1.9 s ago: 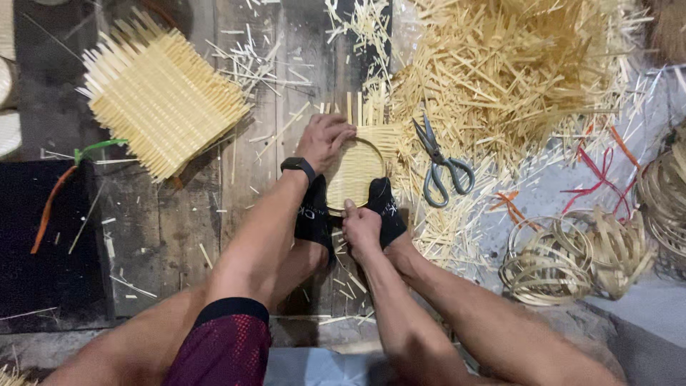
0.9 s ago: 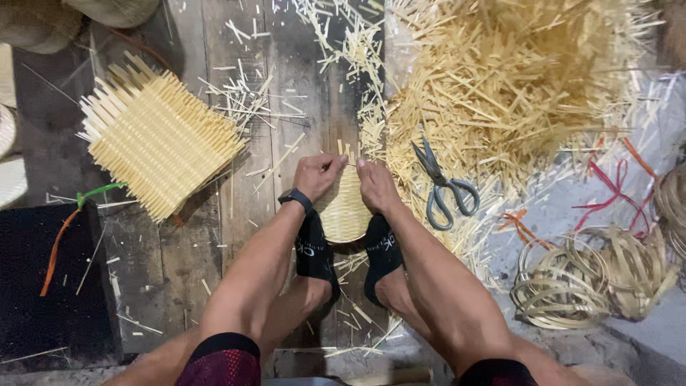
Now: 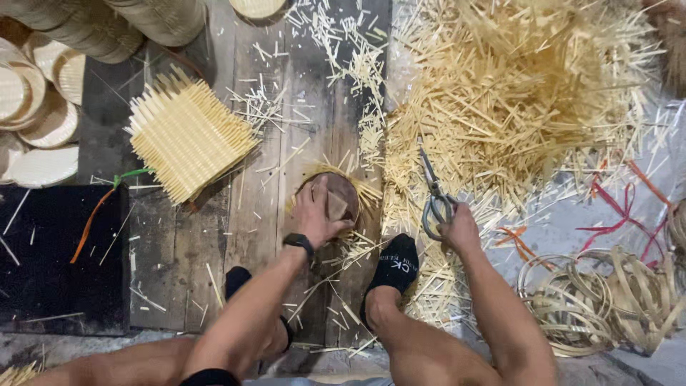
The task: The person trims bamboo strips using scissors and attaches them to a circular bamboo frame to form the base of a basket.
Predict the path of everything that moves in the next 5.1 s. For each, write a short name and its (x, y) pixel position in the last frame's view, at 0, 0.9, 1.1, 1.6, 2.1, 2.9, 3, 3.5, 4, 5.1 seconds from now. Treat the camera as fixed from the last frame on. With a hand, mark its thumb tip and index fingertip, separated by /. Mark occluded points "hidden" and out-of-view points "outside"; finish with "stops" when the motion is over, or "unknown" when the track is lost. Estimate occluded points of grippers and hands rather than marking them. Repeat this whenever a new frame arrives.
large metal scissors: (434, 191) (397, 201) (399, 200) (400, 196) (391, 193) (404, 196) (401, 193) (396, 191) (400, 195) (404, 196)
round wooden mold with block handle: (330, 202) (348, 190) (347, 190) (349, 193) (351, 199) stops
round woven bamboo tray with rim: (332, 199) (348, 190) (347, 190) (349, 193) (351, 199) stops
left hand: (344, 222)/(325, 183) (365, 211)/(345, 170) (364, 210)/(346, 170) (363, 214)/(352, 172) (354, 228)/(365, 187) (366, 211)/(345, 172) (367, 213)/(350, 172) (354, 228)/(365, 181) (363, 219)/(336, 175) (364, 228)/(369, 192)
right hand: (440, 226)/(456, 209) (402, 215)/(418, 206) (406, 214)/(422, 204) (407, 209)/(422, 201) (401, 207)/(420, 195) (413, 209)/(430, 204) (407, 207)/(427, 199) (405, 209)/(420, 193) (417, 204)/(427, 197) (414, 208)/(431, 200)

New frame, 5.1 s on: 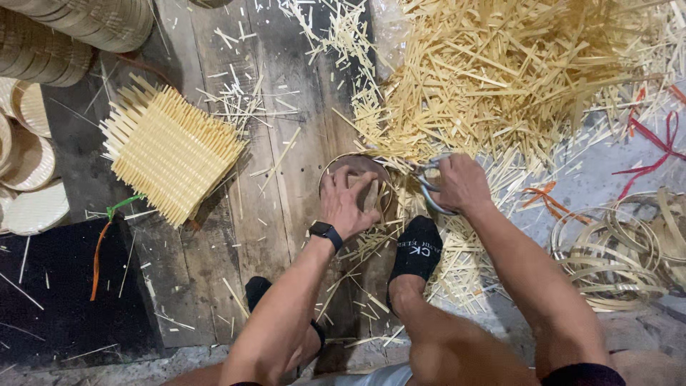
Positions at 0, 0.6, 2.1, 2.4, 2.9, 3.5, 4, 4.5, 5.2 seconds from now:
large metal scissors: (414, 172) (407, 171) (467, 147) stops
round wooden mold with block handle: (356, 189) (363, 190) (350, 184) (363, 196) (363, 192) (361, 189) (352, 189) (360, 206) (378, 199)
round woven bamboo tray with rim: (356, 189) (363, 190) (350, 184) (363, 194) (363, 191) (361, 189) (352, 190) (348, 196) (333, 198)
left hand: (373, 215)/(373, 175) (370, 220)/(381, 194) (329, 153)/(323, 152) (357, 155)/(351, 155) (349, 151)/(342, 156) (328, 188)/(322, 186) (337, 207)/(341, 206) (327, 189)/(326, 180) (301, 181)/(307, 187)
right hand: (427, 182)/(446, 170) (424, 183)/(442, 169) (464, 178)/(482, 172) (393, 187)/(395, 184) (393, 183)/(397, 184) (393, 194)/(395, 195) (381, 205)/(381, 208) (399, 188)/(411, 178) (383, 203)/(390, 181)

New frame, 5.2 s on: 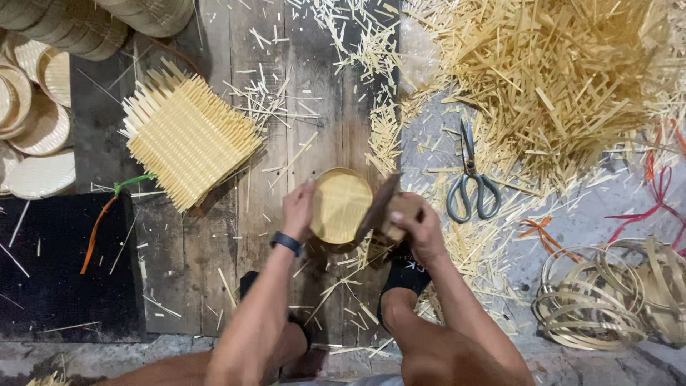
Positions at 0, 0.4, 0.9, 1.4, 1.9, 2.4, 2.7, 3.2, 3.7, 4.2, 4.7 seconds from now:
round wooden mold with block handle: (388, 212) (431, 212) (358, 192) (348, 189) hidden hidden hidden hidden hidden hidden hidden
round woven bamboo tray with rim: (341, 206) (329, 150) hidden hidden hidden hidden hidden hidden hidden hidden outside
square woven bamboo mat: (191, 138) (191, 138) (191, 138) (181, 127) (335, 177) (344, 184) (345, 184) (352, 176) (357, 174) stops
thin bamboo ring: hidden hidden hidden hidden hidden hidden hidden hidden hidden outside (477, 249)
left hand: (313, 185)/(317, 192) (299, 174)/(301, 181) (334, 187)/(333, 182) (216, 171)/(203, 154) (330, 219)/(341, 209) (314, 190)/(307, 178) (315, 192)/(305, 183) (340, 210)/(364, 186) (426, 282)/(430, 230) (462, 300)/(468, 261) (443, 211)/(454, 182)
right hand: (394, 217)/(401, 197) (438, 217)/(437, 205) (395, 201)/(388, 192) (387, 212)/(381, 217) (401, 192)/(387, 191) (379, 198)/(386, 193) (379, 198)/(389, 193) (386, 196)/(395, 190) (628, 296)/(654, 302) outside (565, 276)/(555, 263)

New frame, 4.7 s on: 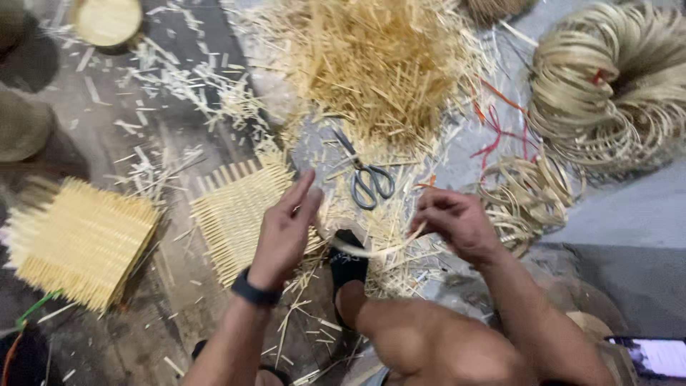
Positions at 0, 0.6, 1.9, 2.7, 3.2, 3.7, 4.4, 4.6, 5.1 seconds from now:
thin bamboo ring: (370, 220) (231, 189) (270, 229) (257, 210) (253, 207) (258, 208) stops
left hand: (317, 194)/(318, 172) (284, 230)/(273, 216) (209, 203)/(219, 214) (187, 201)/(212, 203) (196, 210)/(208, 209) (227, 222)/(218, 216) stops
right hand: (429, 208)/(423, 203) (278, 215)/(281, 202) (292, 169)/(287, 188) (304, 177)/(292, 187) (291, 184)/(291, 178) (285, 189)/(288, 182) stops

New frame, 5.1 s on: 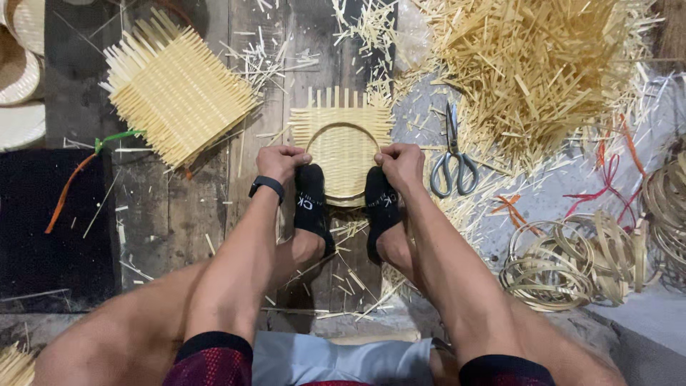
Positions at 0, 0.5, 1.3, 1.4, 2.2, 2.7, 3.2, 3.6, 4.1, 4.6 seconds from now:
large metal scissors: (452, 150) (452, 150) (452, 150) (452, 150) (451, 166) (447, 177) (390, 196) (425, 186) (412, 179) (413, 174)
round wooden mold with block handle: hidden hidden hidden hidden (336, 191) (351, 166) (352, 163) (359, 163) (362, 169) (381, 172)
square woven bamboo mat: (342, 148) (353, 146) (352, 145) (352, 150) (361, 214) (377, 147) (368, 146) (377, 141) (384, 152) (423, 159)
thin bamboo ring: (343, 161) (349, 163) (347, 170) (346, 174) (336, 196) (351, 166) (352, 163) (359, 163) (362, 169) (381, 172)
left hand: (307, 156)/(300, 151) (350, 128)/(350, 119) (350, 124)/(348, 127) (350, 127)/(343, 133) (323, 235)/(336, 222) (367, 198)/(351, 146) (362, 193)/(365, 139) (376, 185)/(346, 139) (368, 197)/(366, 145) (380, 191)/(397, 150)
right hand: (379, 155)/(383, 151) (340, 194)/(340, 208) (361, 129)/(362, 139) (364, 130)/(366, 148) (450, 206)/(460, 200) (443, 202)/(448, 189) (383, 204)/(389, 217) (421, 193)/(441, 183) (417, 189)/(436, 177) (431, 193)/(452, 179)

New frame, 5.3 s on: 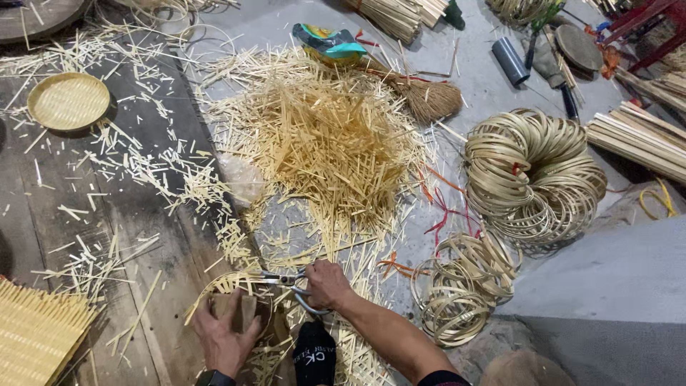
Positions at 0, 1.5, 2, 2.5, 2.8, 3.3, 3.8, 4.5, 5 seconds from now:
large metal scissors: (287, 281) (286, 290) (285, 290) (289, 288) (281, 289) (284, 288) (281, 290) (272, 292) (271, 293)
round wooden mold with block handle: (238, 313) (230, 320) (228, 324) (229, 323) (229, 323) (226, 328) (223, 328) (227, 330) (229, 332)
square woven bamboo mat: (238, 307) (226, 316) (227, 321) (227, 321) (227, 320) (226, 328) (223, 328) (227, 330) (229, 332)
thin bamboo ring: (238, 311) (230, 320) (228, 324) (229, 323) (229, 323) (226, 328) (223, 328) (227, 330) (229, 332)
left hand: (257, 323)/(240, 291) (244, 333)/(207, 303) (241, 339)/(209, 300) (242, 340)/(213, 300) (243, 346)/(225, 301) (249, 341)/(235, 307) (251, 343)/(222, 304) (253, 349)/(234, 305) (245, 368)/(250, 313)
right hand: (307, 292)/(315, 279) (298, 300)/(307, 286) (300, 302)/(308, 281) (298, 295)/(310, 284) (295, 294)/(305, 282) (298, 291)/(302, 279) (296, 294)/(302, 280) (282, 301)/(296, 277) (282, 300)/(298, 283)

